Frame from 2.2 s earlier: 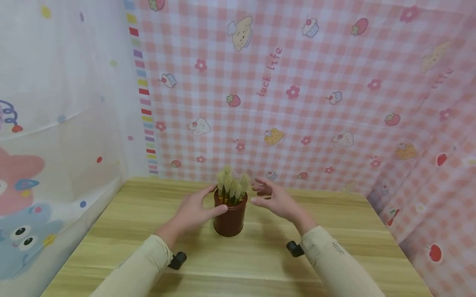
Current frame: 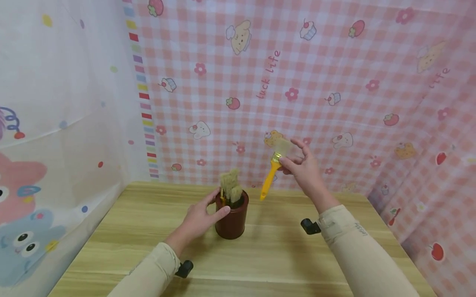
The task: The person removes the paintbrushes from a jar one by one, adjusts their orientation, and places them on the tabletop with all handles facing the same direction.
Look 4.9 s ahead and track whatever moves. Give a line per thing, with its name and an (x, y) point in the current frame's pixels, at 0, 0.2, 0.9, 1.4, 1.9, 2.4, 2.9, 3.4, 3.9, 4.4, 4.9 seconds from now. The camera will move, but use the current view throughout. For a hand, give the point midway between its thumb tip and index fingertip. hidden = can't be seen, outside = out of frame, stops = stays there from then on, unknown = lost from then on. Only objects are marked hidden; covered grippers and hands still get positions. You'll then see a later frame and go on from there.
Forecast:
yellow-handled paintbrush: (274, 167) (278, 177) (275, 206) (269, 216) (260, 226) stops
right hand: (281, 148) (283, 158) (276, 184) (270, 193) (260, 203) (256, 205) (256, 207) (256, 206) (256, 205) (258, 204) (257, 201)

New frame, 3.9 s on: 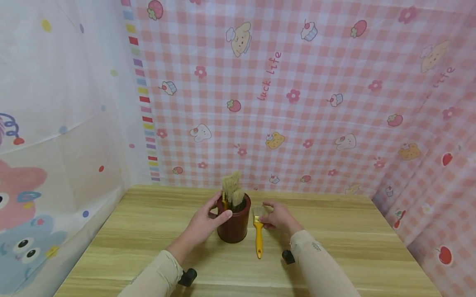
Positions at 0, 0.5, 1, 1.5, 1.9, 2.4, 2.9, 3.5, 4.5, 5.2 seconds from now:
yellow-handled paintbrush: (237, 200) (237, 200) (237, 200) (237, 200) (237, 200) (237, 198) (237, 198) (240, 194) (255, 181) (294, 190)
right hand: (258, 208) (260, 207) (259, 204) (257, 195) (246, 191) (235, 193) (235, 192) (241, 178) (263, 162) (303, 174)

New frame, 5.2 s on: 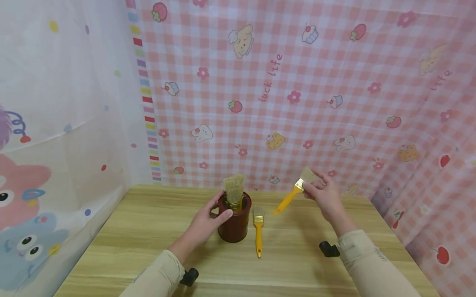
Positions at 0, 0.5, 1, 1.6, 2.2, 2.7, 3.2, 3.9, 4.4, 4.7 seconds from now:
yellow-handled paintbrush: (295, 191) (291, 213) (284, 225) (272, 229) (270, 228) (271, 228) (269, 227) (268, 227) (264, 233) (264, 233)
right hand: (303, 174) (294, 193) (283, 202) (269, 208) (267, 209) (268, 209) (268, 209) (268, 208) (271, 194) (264, 186)

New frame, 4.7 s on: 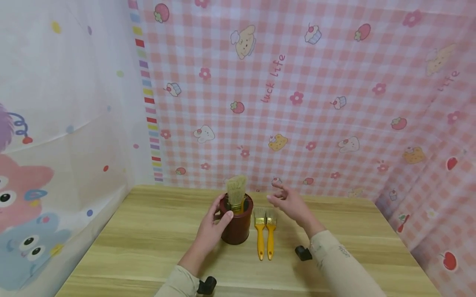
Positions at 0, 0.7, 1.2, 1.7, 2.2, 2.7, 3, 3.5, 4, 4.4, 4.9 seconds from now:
yellow-handled paintbrush: (236, 192) (236, 192) (234, 191) (232, 193) (234, 191) (232, 188) (232, 190) (232, 192) (237, 186) (270, 167) (294, 189)
right hand: (266, 188) (242, 190) (236, 191) (233, 192) (235, 187) (228, 193) (227, 193) (227, 191) (240, 167) (279, 148) (301, 172)

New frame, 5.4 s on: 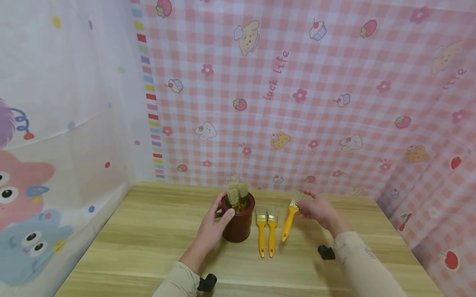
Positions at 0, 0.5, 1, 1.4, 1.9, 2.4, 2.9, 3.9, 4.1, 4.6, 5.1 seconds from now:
yellow-handled paintbrush: (291, 214) (285, 228) (281, 228) (284, 226) (283, 225) (284, 224) (281, 237) stops
right hand: (294, 194) (286, 209) (284, 209) (283, 209) (283, 210) (283, 210) (285, 206) (263, 183) (255, 184) (245, 186) (242, 186)

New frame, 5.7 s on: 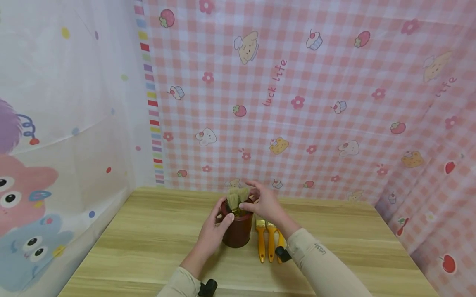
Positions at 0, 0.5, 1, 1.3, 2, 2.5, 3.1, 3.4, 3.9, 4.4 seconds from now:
yellow-handled paintbrush: (243, 196) (243, 197) (240, 196) (238, 195) (238, 192) (268, 168) (310, 205) (303, 226) (293, 236) (290, 235)
right hand: (240, 191) (240, 190) (241, 188) (236, 191) (236, 183) (273, 153) (309, 183) (301, 204) (290, 215) (289, 218)

